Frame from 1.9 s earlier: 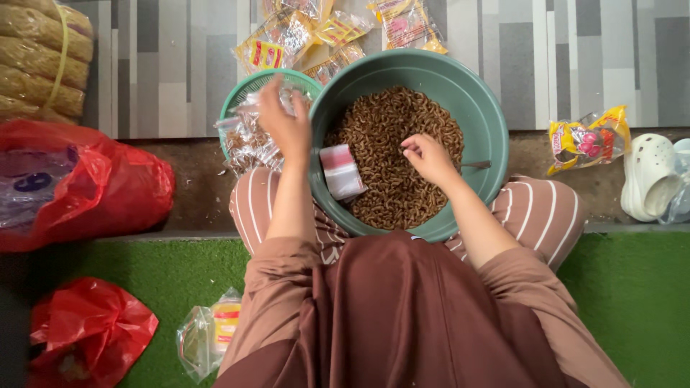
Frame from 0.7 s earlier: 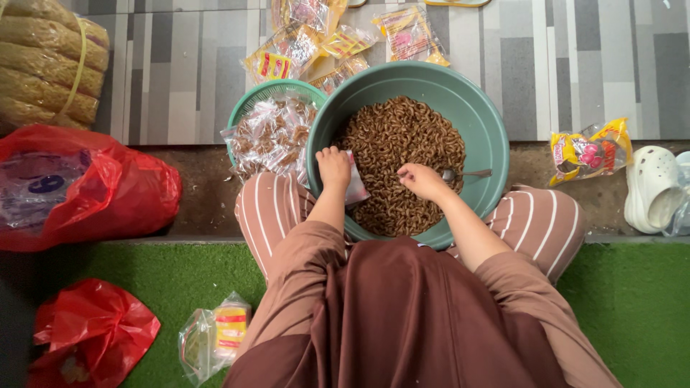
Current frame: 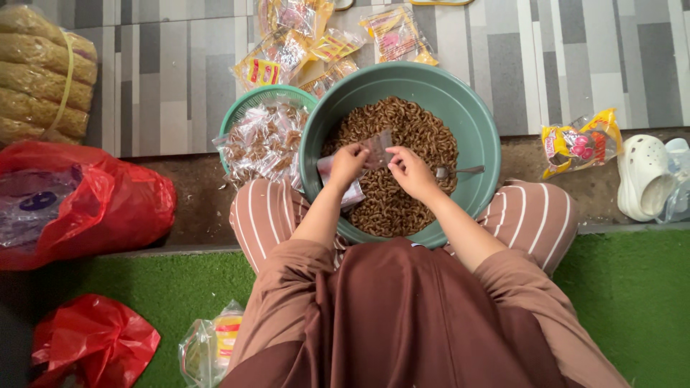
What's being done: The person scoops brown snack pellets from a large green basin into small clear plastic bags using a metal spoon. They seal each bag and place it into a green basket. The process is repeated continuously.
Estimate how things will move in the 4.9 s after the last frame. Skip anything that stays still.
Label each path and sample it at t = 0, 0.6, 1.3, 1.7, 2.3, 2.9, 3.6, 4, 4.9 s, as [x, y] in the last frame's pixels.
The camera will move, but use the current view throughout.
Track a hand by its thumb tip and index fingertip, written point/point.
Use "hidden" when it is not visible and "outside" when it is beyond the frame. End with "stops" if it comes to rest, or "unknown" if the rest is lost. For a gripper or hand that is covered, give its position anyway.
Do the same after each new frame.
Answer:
metal spoon: [460, 170] [460, 170] [460, 170] [460, 170] [478, 170] [438, 145] [410, 161] [412, 154] [415, 161]
small clear plastic bag: [376, 150] [385, 155] [404, 161] [398, 151] [374, 149] [372, 144] [376, 147] [378, 158] [369, 150]
left hand: [368, 151]/[368, 155] [393, 160]/[390, 163] [400, 170]/[395, 173] [403, 172]/[400, 166] [386, 157]/[377, 143] [385, 150]/[377, 138] [387, 154]/[377, 141] [386, 169]/[376, 149] [369, 132]/[367, 116]
right hand: [391, 167]/[389, 154] [393, 165]/[394, 164] [413, 154]/[414, 152] [409, 162]/[400, 148] [438, 159]/[438, 149] [462, 148]/[453, 150] [420, 165]/[414, 160] [427, 158]/[419, 152] [440, 165]/[426, 158]

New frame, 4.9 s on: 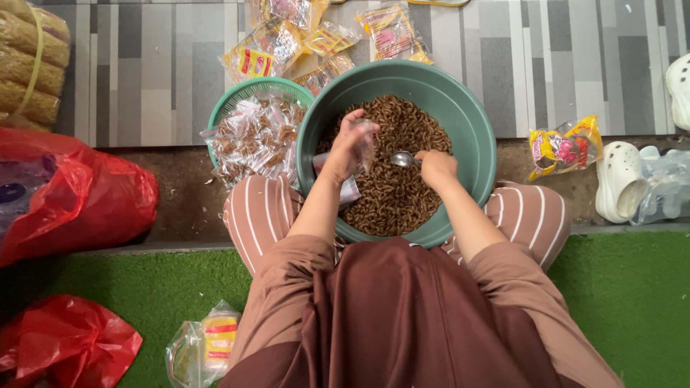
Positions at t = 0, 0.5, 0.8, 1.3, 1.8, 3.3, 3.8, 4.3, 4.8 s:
metal spoon: [408, 160] [394, 158] [401, 159] [401, 127] [446, 169] [459, 169] stops
small clear plastic bag: [363, 147] [357, 147] [359, 146] [374, 139] [373, 142] [397, 150] [391, 153] [391, 158] [390, 150]
left hand: [363, 129]/[361, 112] [338, 124]/[376, 118] [345, 126]/[370, 119] [386, 152]/[374, 126] [385, 151]/[375, 125] [393, 166]/[395, 160] [383, 146]/[381, 146] [390, 156]/[390, 156] [380, 144]/[380, 146]
right hand: [431, 164]/[417, 157] [415, 165]/[405, 158] [419, 166]/[409, 160] [423, 142]/[413, 132] [463, 161]/[463, 161] [409, 141]/[407, 140] [402, 152]/[403, 135] [396, 157]/[400, 155] [404, 154]/[406, 151]

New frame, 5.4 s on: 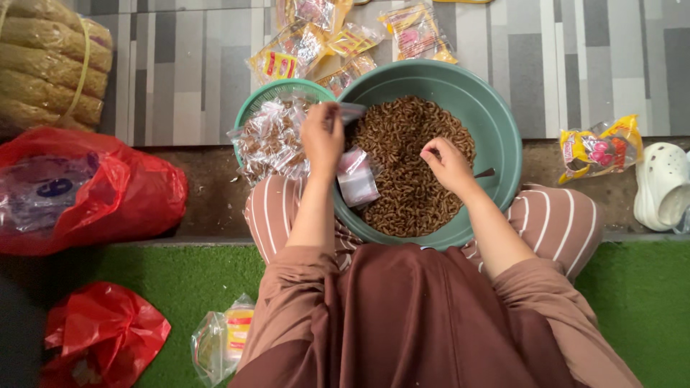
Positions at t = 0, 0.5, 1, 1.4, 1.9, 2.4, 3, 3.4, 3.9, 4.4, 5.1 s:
metal spoon: [484, 174] [484, 174] [484, 174] [484, 174] [484, 174] [484, 174] [484, 174] [465, 167] [448, 161] [417, 183] [434, 163]
small clear plastic bag: hidden hidden [368, 161] [397, 154] [405, 159] [404, 150] [411, 162] [394, 152] [393, 143] [392, 143] [400, 164]
left hand: [340, 113]/[338, 108] [353, 150]/[350, 144] [349, 149]/[348, 149] [399, 159]/[397, 162] [408, 163]/[407, 166] [410, 155]/[405, 162] [412, 176]/[416, 154] [405, 162]/[396, 146] [402, 153]/[397, 131] [401, 154]/[396, 133] [402, 177]/[403, 152]
right hand: [422, 153]/[426, 151] [415, 164]/[415, 156] [415, 164]/[415, 158] [405, 169]/[406, 158] [414, 163]/[416, 166] [424, 158]/[415, 157] [408, 171]/[403, 167] [460, 179]/[464, 180] [465, 163]/[463, 164] [423, 184]/[412, 181] [450, 164]/[436, 161]

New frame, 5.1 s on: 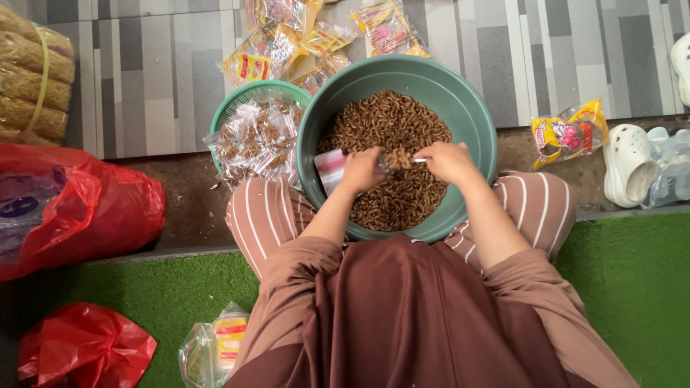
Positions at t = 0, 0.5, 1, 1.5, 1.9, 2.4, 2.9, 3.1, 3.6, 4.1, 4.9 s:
metal spoon: [415, 161] [415, 165] [416, 163] [430, 149] [427, 146] [417, 149] [415, 149] [432, 157] stops
small clear plastic bag: [382, 164] [389, 170] [389, 168] [359, 142] [362, 148] [376, 151] [383, 153] [382, 150] [385, 147] [398, 142] [404, 149]
left hand: [384, 177]/[384, 151] [391, 182]/[393, 158] [393, 182]/[393, 158] [349, 127]/[352, 94] [359, 131]/[371, 101] [383, 163]/[378, 129] [389, 168]/[387, 131] [392, 163]/[384, 122] [397, 163]/[386, 119] [405, 163]/[388, 115] [395, 144]/[398, 147]
right hand: [431, 160]/[417, 159] [434, 163]/[423, 163] [438, 161]/[426, 160] [451, 152]/[440, 146] [452, 150]/[441, 143] [442, 155]/[429, 148] [444, 155]/[430, 149] [458, 163]/[444, 157] [447, 165]/[443, 154] [412, 146]/[411, 143] [418, 144]/[416, 140]

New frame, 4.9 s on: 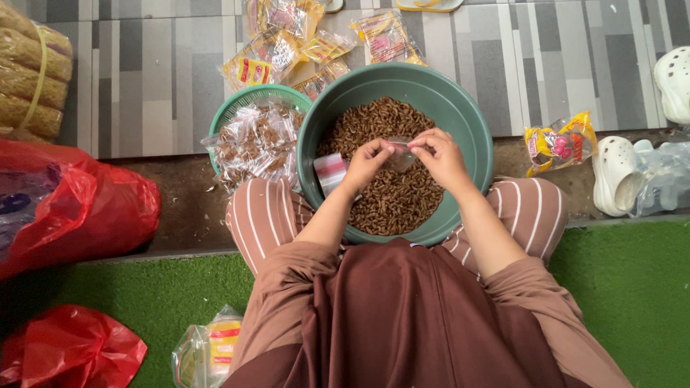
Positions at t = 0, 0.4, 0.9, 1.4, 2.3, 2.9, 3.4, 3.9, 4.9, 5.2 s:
small clear plastic bag: hidden hidden hidden hidden hidden hidden [362, 154] [386, 175] [396, 166] [375, 157]
left hand: [391, 150]/[394, 152] [391, 151]/[391, 151] [395, 158]/[393, 160] [377, 144]/[375, 146] [332, 160]/[332, 155] [325, 160]/[324, 159] [354, 155]/[354, 156] [389, 169]/[385, 170] stops
right hand: [415, 150]/[412, 146] [407, 159]/[408, 135] [398, 161]/[405, 161] [399, 161]/[406, 162] [399, 162]/[397, 155] [400, 164]/[398, 157] [393, 167]/[391, 159] [388, 176]/[389, 176] [402, 159]/[405, 158] [396, 170]/[388, 160]

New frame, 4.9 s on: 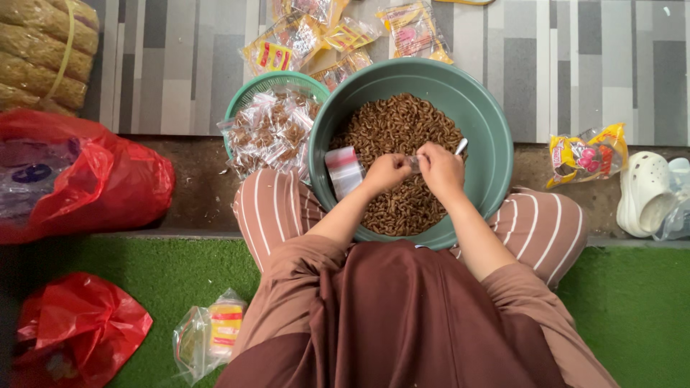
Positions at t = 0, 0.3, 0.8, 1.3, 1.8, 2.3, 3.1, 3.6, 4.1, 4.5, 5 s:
metal spoon: [460, 148] [460, 148] [460, 148] [460, 148] [435, 156] [412, 164] [435, 156] [441, 152] [438, 152] [435, 157] [462, 170]
small clear plastic bag: [413, 164] [393, 153] [408, 168] [389, 156] [384, 150] [377, 145] [381, 146] [399, 156] [404, 159] [403, 161] [380, 141]
left hand: [407, 169]/[406, 170] [406, 165]/[404, 167] [408, 179]/[411, 159] [400, 166]/[392, 153] [398, 157]/[389, 147] [392, 147]/[381, 138] [393, 153]/[384, 142] [402, 172]/[398, 149] [408, 173]/[403, 151] [410, 173]/[406, 153] [362, 125]/[394, 104]
right hand: [420, 157]/[423, 156] [413, 167]/[406, 157] [408, 167]/[403, 168] [451, 172]/[452, 162] [456, 165]/[459, 167] [426, 165]/[416, 166] [450, 160]/[441, 155] [456, 153]/[444, 150] [459, 153]/[447, 149] [463, 158]/[451, 151] [481, 168]/[480, 169]

